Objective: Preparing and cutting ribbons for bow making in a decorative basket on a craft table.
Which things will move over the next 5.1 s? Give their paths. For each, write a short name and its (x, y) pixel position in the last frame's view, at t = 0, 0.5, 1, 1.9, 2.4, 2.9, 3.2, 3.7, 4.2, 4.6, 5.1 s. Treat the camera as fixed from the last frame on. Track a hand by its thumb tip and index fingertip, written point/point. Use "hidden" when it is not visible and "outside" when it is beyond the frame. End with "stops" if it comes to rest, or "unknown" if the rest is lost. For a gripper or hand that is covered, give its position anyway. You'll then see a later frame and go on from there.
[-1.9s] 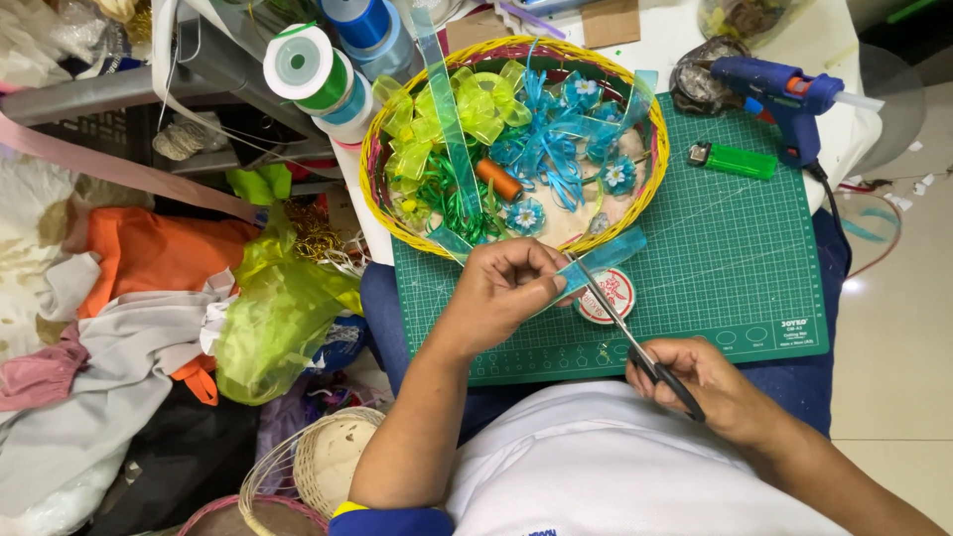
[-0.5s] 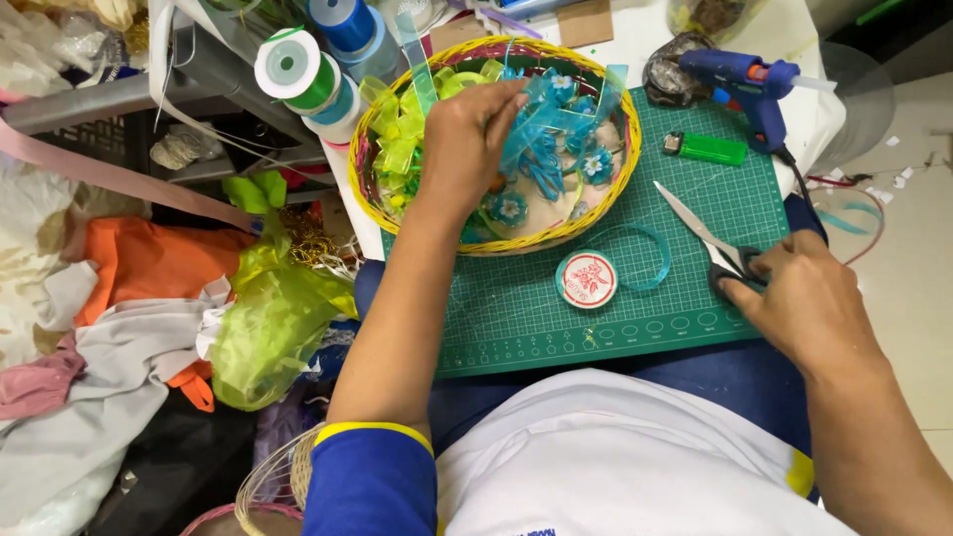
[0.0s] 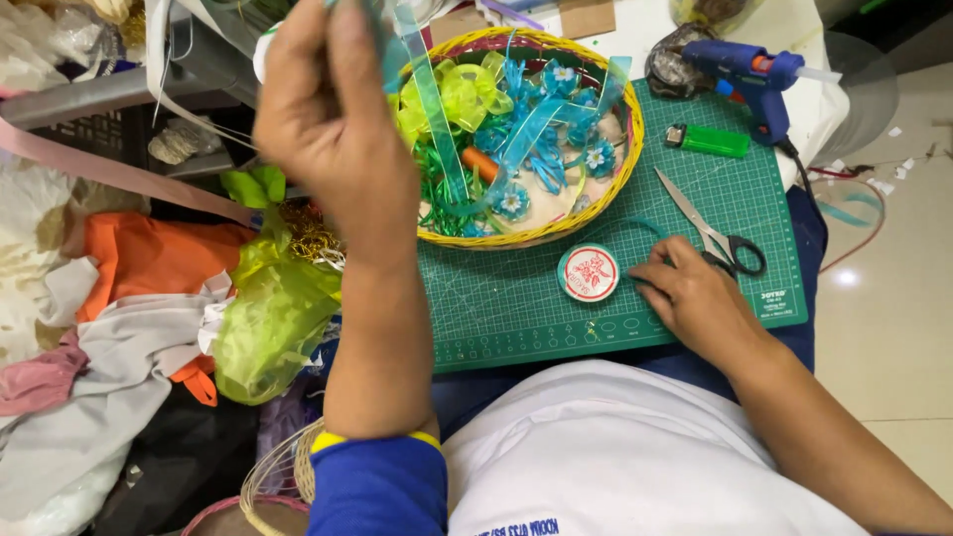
sheer blue ribbon strip: (380, 37) (547, 283) (601, 307) (606, 266) (580, 237) (584, 224) (586, 226) (599, 246) (582, 239) (579, 226) (583, 181)
left hand: (354, 29)/(367, 12) (541, 294)/(551, 290) (590, 319)/(599, 315) (608, 284)/(615, 280) (563, 225)/(569, 210) (585, 236)/(583, 217) (586, 232)/(586, 222) (594, 245)/(599, 237) (557, 238)/(569, 216) (591, 247)/(592, 226) (582, 231)/(609, 213)
right hand: (643, 287)/(632, 270) (699, 258)/(667, 282) (698, 221)/(693, 251) (665, 192)/(654, 179) (598, 266)/(583, 256) (594, 235)/(605, 227) (593, 239)/(607, 227) (602, 233)/(596, 214) (587, 203)/(583, 202) (581, 191)/(580, 188) (597, 117)/(603, 114)

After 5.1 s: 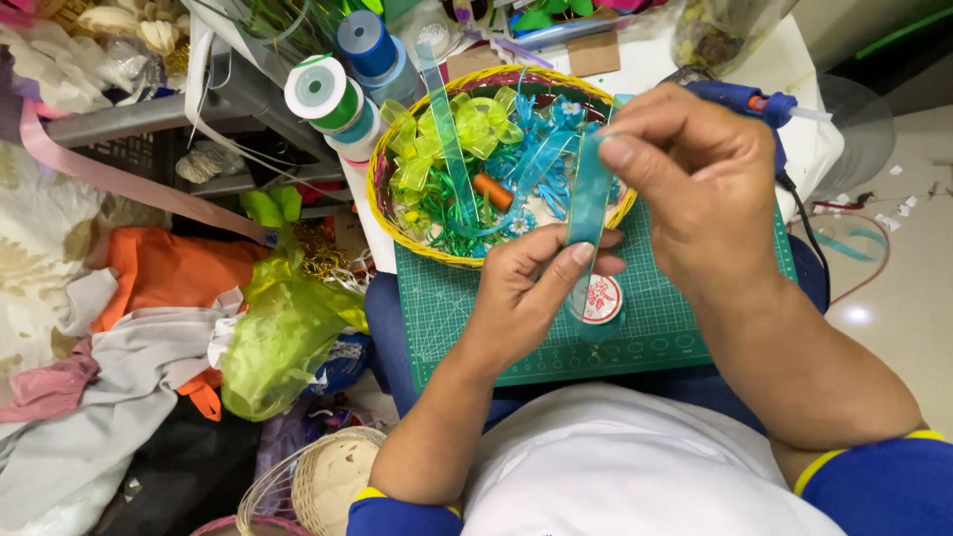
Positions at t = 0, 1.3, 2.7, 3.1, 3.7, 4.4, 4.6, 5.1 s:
black-handled scissors: (736, 246) (736, 246) (729, 269) (743, 310) (743, 301) (743, 294) stops
sheer blue ribbon strip: (590, 201) (616, 172) (558, 189) (592, 188) (606, 191) stops
left hand: (588, 248)/(614, 232) (604, 283)/(608, 280) (563, 235)/(562, 246) (602, 229)/(602, 251) (621, 235)/(618, 254) (624, 235)/(618, 254) (622, 234)/(617, 252) (618, 234)/(609, 257)
right hand: (604, 142)/(609, 140) (646, 21)/(691, 54) (754, 307)/(771, 282) (780, 388)/(784, 349) (781, 361)/(800, 325) (769, 327)/(796, 322) stops

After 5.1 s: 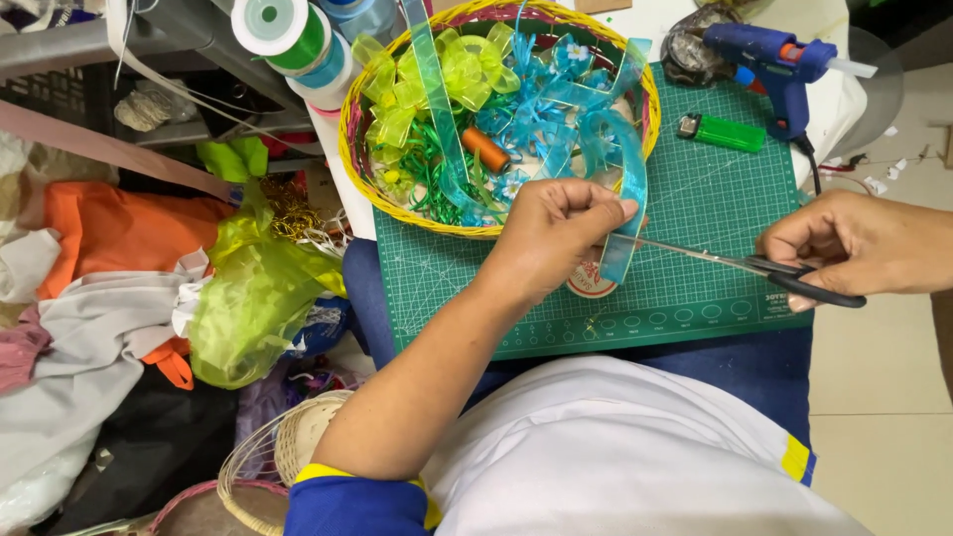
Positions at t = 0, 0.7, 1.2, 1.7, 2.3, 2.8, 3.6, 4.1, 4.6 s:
black-handled scissors: (752, 268) (732, 273) (696, 240) stops
sheer blue ribbon strip: (631, 161) (590, 137) (575, 147) (593, 156) stops
sheer blue ribbon strip: (436, 92) (436, 92) (436, 92) (457, 78) (521, 139) (470, 352) (596, 232) (619, 244) (626, 222)
left hand: (631, 205)/(620, 231) (594, 164)/(601, 172) (556, 134)/(526, 143) (456, 88)/(443, 93) (495, 113)/(484, 116) (461, 297)/(451, 282) (573, 238)/(572, 242) (590, 256)/(588, 255) (590, 252)/(591, 241)
right hand: (776, 306)/(809, 298) (777, 291)/(806, 297) (716, 276)/(733, 254) (639, 84)/(642, 36) (613, 165)/(600, 148) (616, 313)/(605, 298) (599, 276)/(599, 266) (613, 269)/(619, 265) (600, 261)/(599, 242)

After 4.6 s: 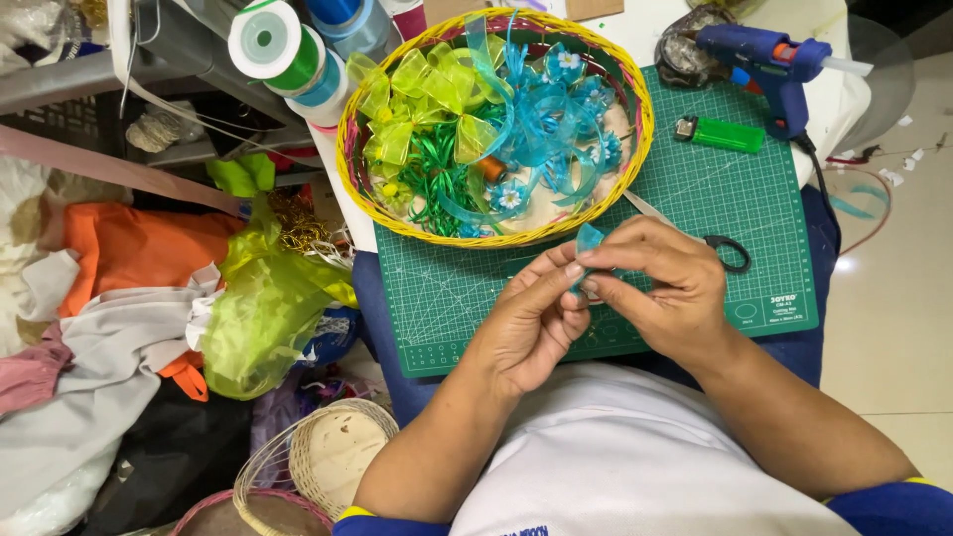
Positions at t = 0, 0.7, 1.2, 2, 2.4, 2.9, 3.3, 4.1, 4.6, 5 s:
sheer blue ribbon strip: (587, 250) (588, 247) (574, 254) (509, 256) (482, 236) (469, 233) (449, 222) (433, 228) (434, 230) (420, 239)
left hand: (580, 264)/(582, 253) (586, 270)/(575, 255) (570, 263)/(557, 258) (468, 226)/(467, 225) (445, 196)/(441, 193) (395, 207)/(392, 206) (346, 195)/(354, 206) (305, 206)/(321, 219) (303, 205)/(317, 220) (322, 202)/(330, 209)
right hand: (587, 274)/(585, 256) (594, 268)/(606, 259) (575, 271)/(579, 259) (554, 277)/(544, 272) (545, 283)/(540, 284) (551, 274)/(546, 269) (549, 282)/(552, 268) (565, 267)/(566, 251) (570, 261)/(571, 245) (582, 255)/(585, 238)

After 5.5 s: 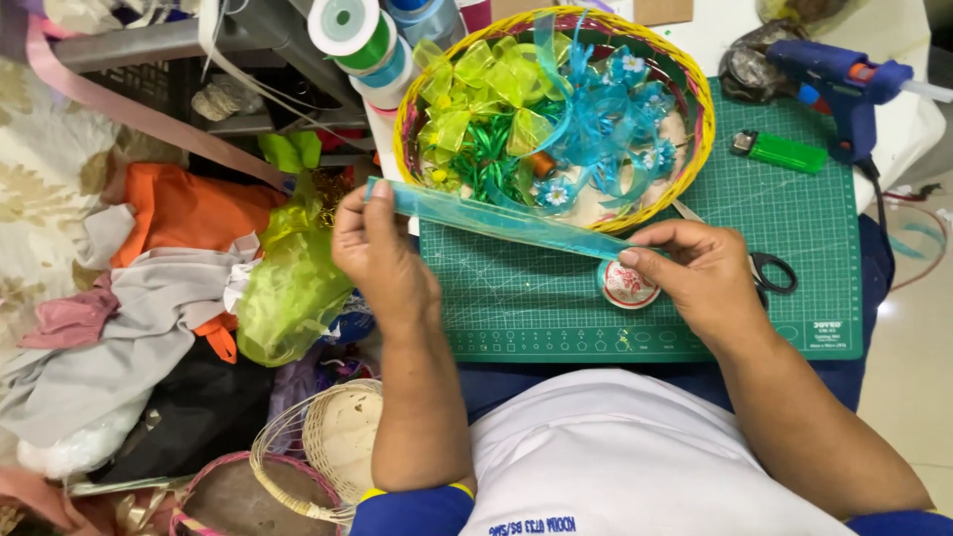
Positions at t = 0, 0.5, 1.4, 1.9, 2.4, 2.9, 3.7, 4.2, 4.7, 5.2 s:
black-handled scissors: (744, 262) (744, 262) (735, 266) (758, 281) (721, 422) (654, 351) (645, 336) (641, 338) (753, 252) (762, 256)
sheer blue ribbon strip: (499, 220) (590, 277) (592, 283) (582, 270) (572, 266) (577, 271) (570, 285) (570, 287) (500, 213) hidden
sheer blue ribbon strip: hidden hidden hidden hidden hidden hidden hidden hidden (507, 187) (549, 147)
left hand: (382, 185)/(384, 190) (626, 310)/(626, 251) (586, 292)/(574, 297) (574, 279)/(564, 282) (565, 271)/(553, 274) (575, 272)/(565, 274) (571, 281)/(563, 281) (573, 283)/(565, 282) (511, 180)/(500, 178) (583, 34)/(574, 36)
right hand: (625, 258)/(630, 242) (619, 291)/(617, 276) (751, 315)/(772, 277) (780, 318)/(802, 300) (738, 428)/(731, 414) (693, 418)/(642, 397) (653, 394)/(652, 376) (641, 396)/(656, 382) (755, 293)/(767, 286) (777, 290)/(804, 268)

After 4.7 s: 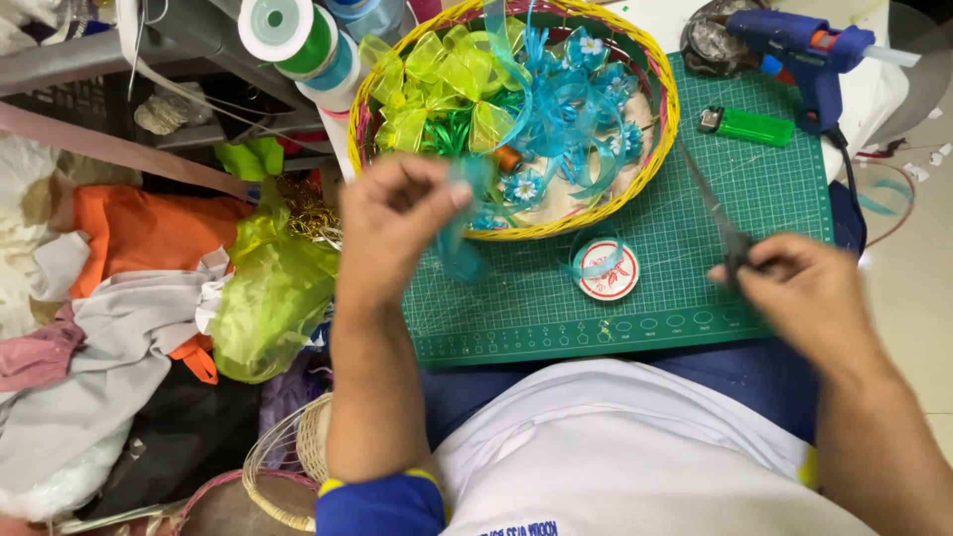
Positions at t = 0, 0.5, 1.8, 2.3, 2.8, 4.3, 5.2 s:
ribbon spool with red and white label: (605, 270) (605, 270) (608, 271) (653, 238) stops
sheer blue ribbon strip: (462, 223) hidden (568, 287) (467, 344) (483, 351) (558, 285) (572, 255)
sheer blue ribbon strip: (471, 191) (511, 144) (497, 157) stops
left hand: (469, 189)/(458, 186) (533, 25)/(524, 28) (563, 290)/(572, 289) (474, 327)/(472, 313) (487, 331)/(485, 317) (567, 253)/(562, 246) (578, 255)/(579, 250)
right hand: (731, 274)/(743, 266) (753, 268)/(777, 245) (602, 304)/(619, 229) (643, 272)/(662, 215) (575, 284)/(583, 272) (588, 312)/(584, 308) (592, 279)/(597, 269)

